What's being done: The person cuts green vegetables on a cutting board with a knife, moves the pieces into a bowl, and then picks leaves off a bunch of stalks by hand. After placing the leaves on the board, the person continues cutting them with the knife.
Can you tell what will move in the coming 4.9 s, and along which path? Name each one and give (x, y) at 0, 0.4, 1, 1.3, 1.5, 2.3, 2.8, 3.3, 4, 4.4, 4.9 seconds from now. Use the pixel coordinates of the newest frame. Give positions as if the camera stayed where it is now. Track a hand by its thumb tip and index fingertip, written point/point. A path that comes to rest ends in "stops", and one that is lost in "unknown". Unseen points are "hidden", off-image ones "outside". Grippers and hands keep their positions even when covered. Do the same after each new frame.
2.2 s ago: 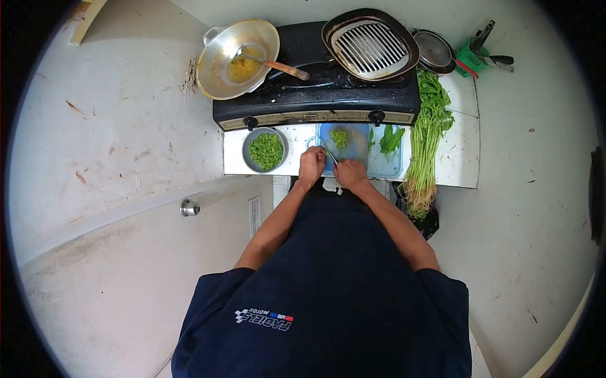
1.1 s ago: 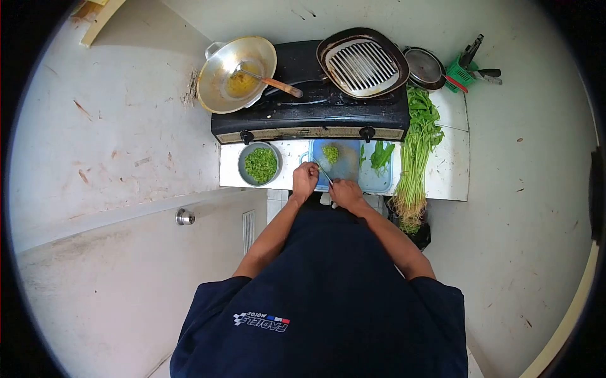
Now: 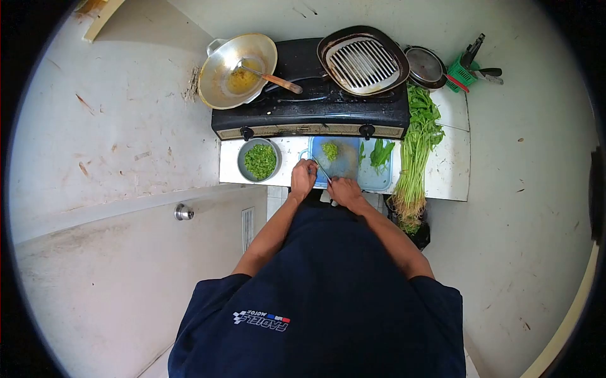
right hand: (329, 183)/(336, 186) (327, 183)/(334, 185) (328, 183)/(335, 185) (329, 184)/(337, 186) (332, 185)/(339, 187) (329, 187)/(336, 188) (326, 184)/(333, 185) (336, 195)/(343, 197) (337, 198)/(343, 198) (336, 197)/(342, 197) (330, 188)/(338, 189)

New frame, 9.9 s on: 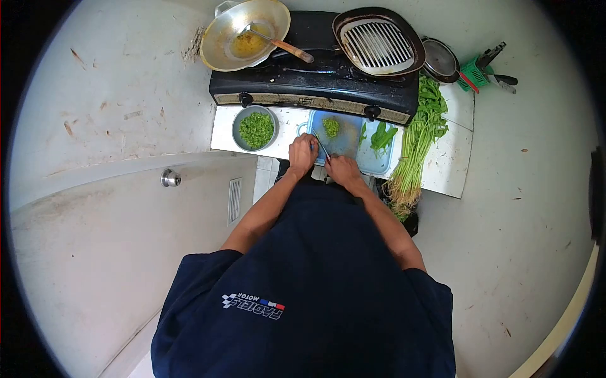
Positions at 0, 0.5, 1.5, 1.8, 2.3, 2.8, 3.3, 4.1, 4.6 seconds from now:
knife with red handle: (325, 151) (327, 147) (326, 153) (326, 153) (325, 152) (329, 155) (326, 158) (343, 147) (351, 151)
small bundle of green stems: (318, 141) (318, 141) (317, 141) (317, 142) (317, 141) (317, 142) (316, 145) (337, 139) (345, 139)
left hand: (315, 143)/(314, 142) (314, 143)/(314, 142) (314, 143)/(313, 142) (314, 143)/(313, 143) (314, 143)/(314, 142) (314, 144)/(314, 143) (312, 148)/(313, 147) (327, 152)/(336, 134) (328, 148)/(341, 132)
right hand: (327, 161)/(334, 164) (329, 160)/(337, 163) (329, 167)/(337, 169) (329, 168)/(337, 170) (326, 163)/(334, 166) (333, 170)/(340, 172) (331, 171)/(337, 172) (345, 156)/(352, 151) (359, 162)/(364, 154)

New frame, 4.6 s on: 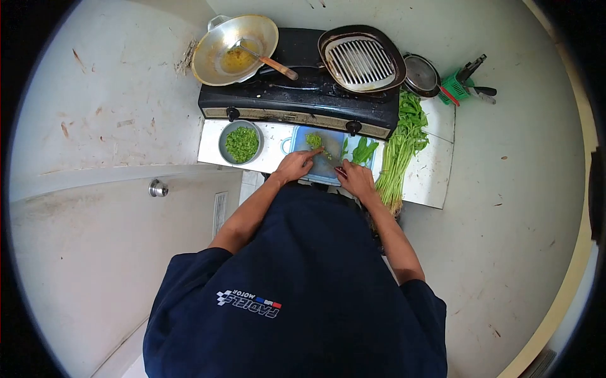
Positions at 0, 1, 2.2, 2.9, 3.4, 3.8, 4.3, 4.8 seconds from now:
knife with red handle: (332, 165) (333, 165) (327, 166) (316, 158) (327, 152) (331, 157) (329, 147) (330, 151)
left hand: (311, 162)/(323, 146) (308, 161)/(319, 140) (290, 165)/(292, 143) (285, 169)/(284, 153) (292, 157)/(292, 138) (313, 162)/(318, 144) (308, 163)/(308, 137) (311, 166)/(315, 142)
right hand: (340, 176)/(345, 168) (341, 177)/(349, 171) (339, 172)/(344, 167) (327, 165)/(332, 160) (337, 162)/(342, 158) (342, 169)/(345, 161) (335, 160)/(334, 164) (335, 164)/(335, 167)

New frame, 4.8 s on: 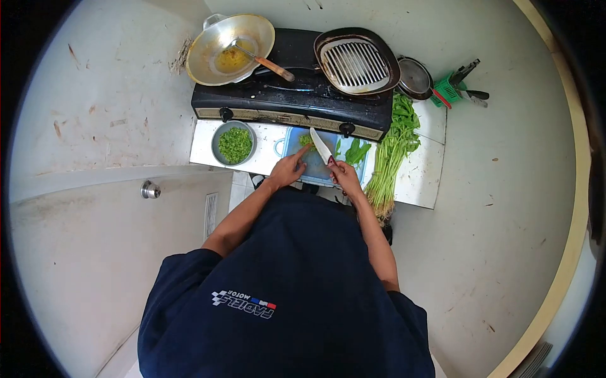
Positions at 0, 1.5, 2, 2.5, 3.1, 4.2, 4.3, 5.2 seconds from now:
knife with red handle: (324, 152) (377, 200) (370, 192) (369, 192) (378, 186) (350, 127) (344, 128) (316, 160)
small bunch of green leaves: (356, 152) (356, 152) (351, 152) (353, 154) (354, 157) (319, 166) (313, 167) (294, 155)
left hand: (305, 167)/(309, 143) (352, 160)/(360, 162) (343, 160)/(353, 159) (344, 166)/(354, 166) (360, 159)/(360, 156) (324, 159)/(325, 158) (320, 162)/(322, 161) (290, 161)/(294, 156)
right hand: (329, 165)/(328, 169) (371, 215)/(367, 215) (367, 208)/(362, 208) (366, 209)/(362, 210) (371, 201)/(368, 200) (332, 157)/(339, 149) (328, 159)/(334, 150) (317, 174)/(322, 176)

